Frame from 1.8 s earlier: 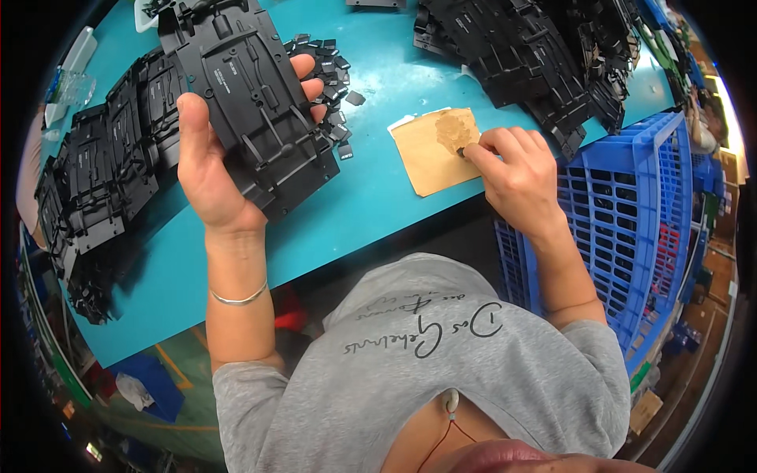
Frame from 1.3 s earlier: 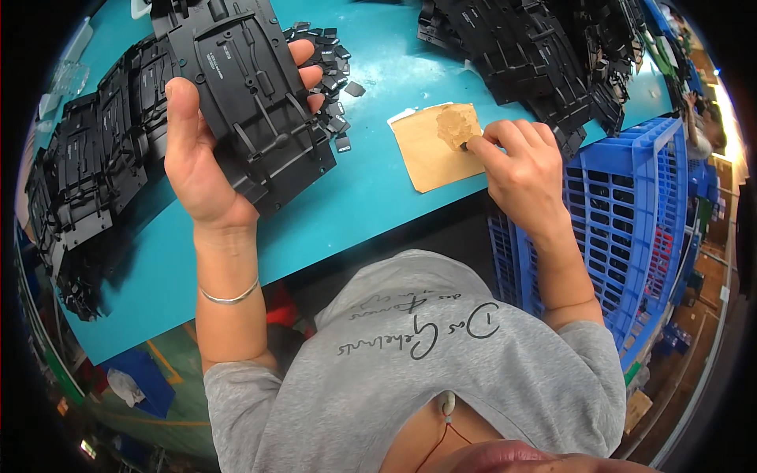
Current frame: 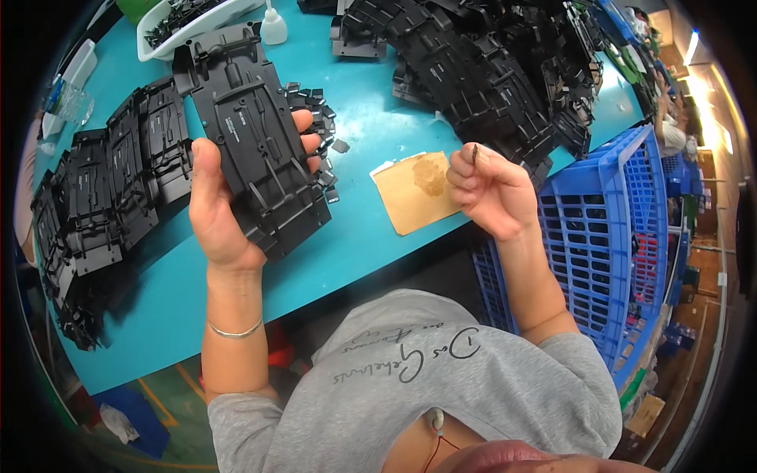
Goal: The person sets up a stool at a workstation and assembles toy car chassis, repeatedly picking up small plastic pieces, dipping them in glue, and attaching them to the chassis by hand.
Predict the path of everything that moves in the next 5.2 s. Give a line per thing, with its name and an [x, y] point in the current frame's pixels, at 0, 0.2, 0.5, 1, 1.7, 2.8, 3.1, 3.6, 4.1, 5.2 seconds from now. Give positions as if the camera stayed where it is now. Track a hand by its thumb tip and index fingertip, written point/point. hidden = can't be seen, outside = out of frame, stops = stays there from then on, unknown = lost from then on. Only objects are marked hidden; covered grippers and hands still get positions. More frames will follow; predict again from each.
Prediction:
black toy car chassis: [253, 136] [254, 132] [263, 133] [260, 141] [263, 140] [309, 88] [48, 321] [78, 320] stops
black toy car chassis: [438, 65] [438, 65] [438, 65] [438, 65] [438, 65] [438, 65] [438, 65] [438, 65] [435, 39] [200, 141]
small black plastic piece: [474, 154] [476, 156] [454, 165] [349, 205] [341, 203] hidden hidden hidden hidden hidden
left hand: [189, 139]/[282, 107] [191, 135]/[282, 104] [190, 135]/[291, 99] [169, 155]/[289, 100] [179, 157]/[297, 105] [272, 168]/[285, 90] [73, 378]/[41, 301] [48, 309]/[46, 303] [84, 270]/[64, 219] [198, 130]/[216, 73]
right hand: [483, 154]/[474, 161] [483, 155]/[475, 162] [457, 164]/[456, 159] [368, 203]/[366, 197] [362, 204]/[357, 199] [369, 203]/[359, 188] [451, 177]/[445, 163] [448, 65]/[464, 32] [468, 21]/[472, 23] [394, 136]/[391, 134]

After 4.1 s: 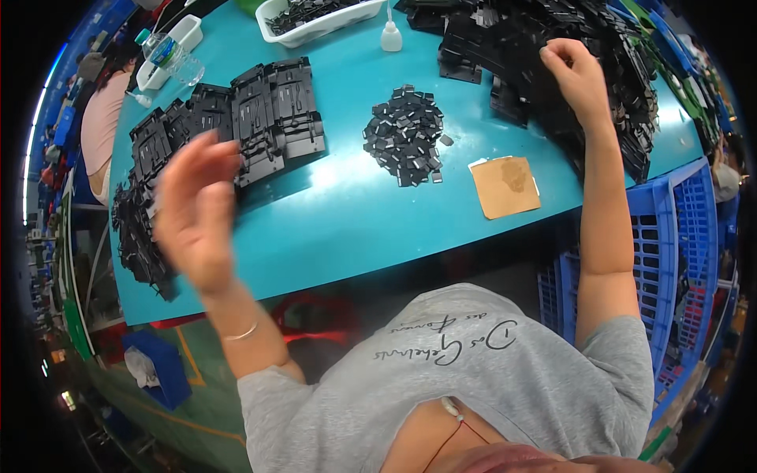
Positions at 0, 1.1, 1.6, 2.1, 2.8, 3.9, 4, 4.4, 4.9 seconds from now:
black toy car chassis: [520, 65] [346, 110] [361, 114] [364, 113] [370, 113] [380, 120] [380, 120] [392, 119] [404, 128]
small black plastic piece: hidden [484, 135] [523, 190] [515, 194] [515, 178] [515, 185] [516, 185] [531, 179] [548, 163]
left hand: [214, 179]/[204, 134] [342, 102]/[352, 65] [354, 107]/[366, 73] [359, 110]/[370, 74] [365, 110]/[375, 73] [371, 109]/[407, 95] [371, 109]/[407, 95] [372, 105]/[407, 86] [358, 104]/[424, 105]
right hand: [544, 51]/[547, 52] [487, 140]/[484, 138] [531, 191]/[531, 185] [533, 200]/[527, 193] [524, 180]/[525, 179] [523, 182]/[525, 177] [523, 181]/[525, 177] [535, 177]/[533, 178] [553, 162]/[546, 168]

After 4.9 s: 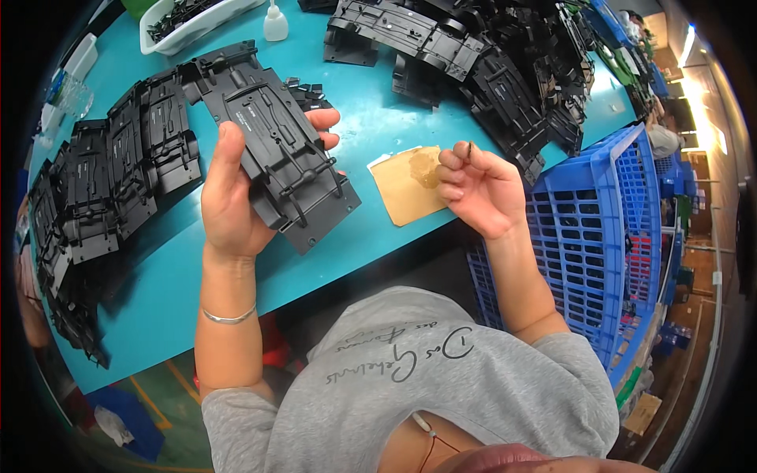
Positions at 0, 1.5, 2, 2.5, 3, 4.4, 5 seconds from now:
black toy car chassis: [272, 140] [268, 136] [271, 134] [273, 135] [267, 122] [267, 131] [237, 134]
small black plastic piece: [470, 150] [356, 204] [314, 228] [312, 230] [304, 227] hidden hidden
small black plastic piece: hidden hidden hidden hidden hidden [445, 175] [430, 183]
left hand: [220, 117]/[307, 100] [215, 115]/[309, 103] [235, 112]/[318, 110] [239, 112]/[327, 116] [233, 111]/[316, 109] [204, 103]/[291, 95] [188, 115]/[268, 96]
right hand: [475, 149]/[466, 156] [362, 212]/[361, 202] [331, 224]/[317, 220] [333, 226]/[316, 222] [327, 223]/[311, 212] [458, 171]/[456, 166] [449, 186]/[442, 184]

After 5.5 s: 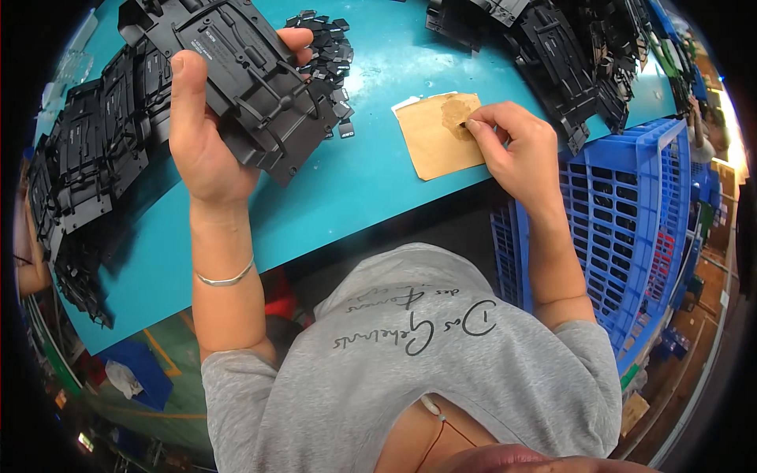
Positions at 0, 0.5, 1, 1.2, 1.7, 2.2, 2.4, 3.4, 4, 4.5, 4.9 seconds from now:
black toy car chassis: [231, 72] [232, 74] [231, 70] [235, 72] [233, 67] [190, 73] [190, 67] [248, 69] [246, 65] [240, 67] [246, 63]
small black plastic piece: [462, 123] [461, 125] [462, 121] [463, 127] [464, 115] [468, 115] [471, 113] [475, 91] [468, 89] [392, 127] [364, 130]
right hand: [479, 124]/[475, 120] [478, 119]/[473, 115] [474, 121]/[477, 116] [474, 126]/[477, 121] [478, 116]/[483, 113] [482, 114]/[488, 114] [482, 111]/[488, 111] [482, 90]/[474, 98] [475, 88]/[468, 99] [408, 128]/[410, 122] [385, 134]/[385, 126]

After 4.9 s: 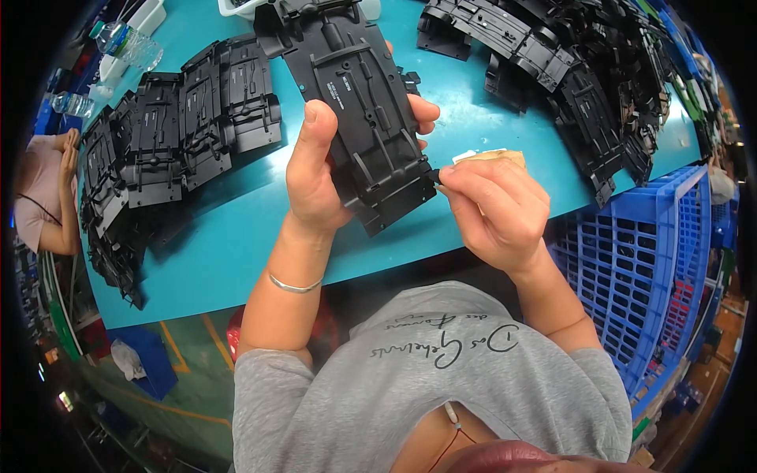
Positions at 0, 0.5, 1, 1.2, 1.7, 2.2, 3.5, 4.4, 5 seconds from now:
black toy car chassis: [357, 106] [358, 109] [364, 105] [367, 95] [146, 187] [101, 230] [114, 249] stops
left hand: [303, 96]/[385, 53] [312, 104]/[385, 53] [326, 109]/[394, 58] [320, 102]/[392, 52] [179, 261]/[207, 135] [96, 212]/[95, 206] [373, 268]/[389, 260] [61, 357]/[51, 336] outside
right hand: [449, 181]/[453, 175] [446, 185]/[446, 179] [452, 185]/[454, 178] [456, 180]/[462, 172] [500, 165]/[493, 140] [477, 151]/[465, 129] [396, 347]/[363, 357] [456, 231]/[439, 214] [479, 47]/outside

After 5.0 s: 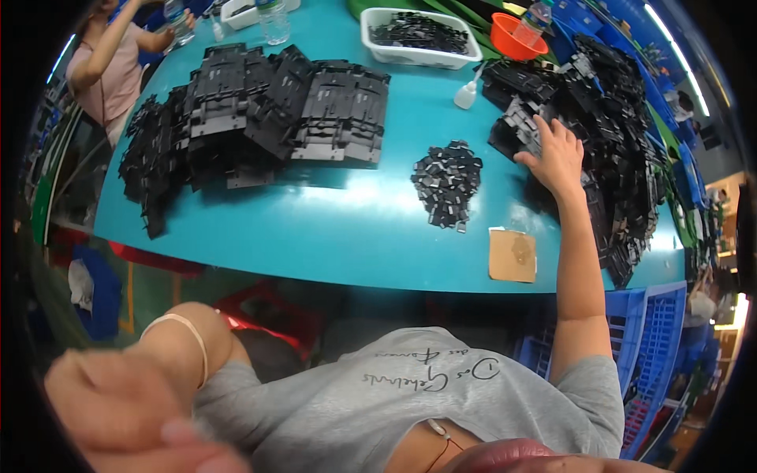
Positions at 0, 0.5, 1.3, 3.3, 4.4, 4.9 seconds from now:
black toy car chassis: [530, 130] [536, 137] [437, 125] [419, 142] [420, 148] [426, 155]
left hand: outside [174, 333]/[159, 339] [423, 160]/[454, 128] [378, 136]/[452, 128] [403, 143]/[446, 127] [414, 149]/[453, 131]
right hand: [524, 155]/[538, 117] [529, 167]/[551, 134] [472, 171]/[467, 162] [530, 270]/[528, 266] stops

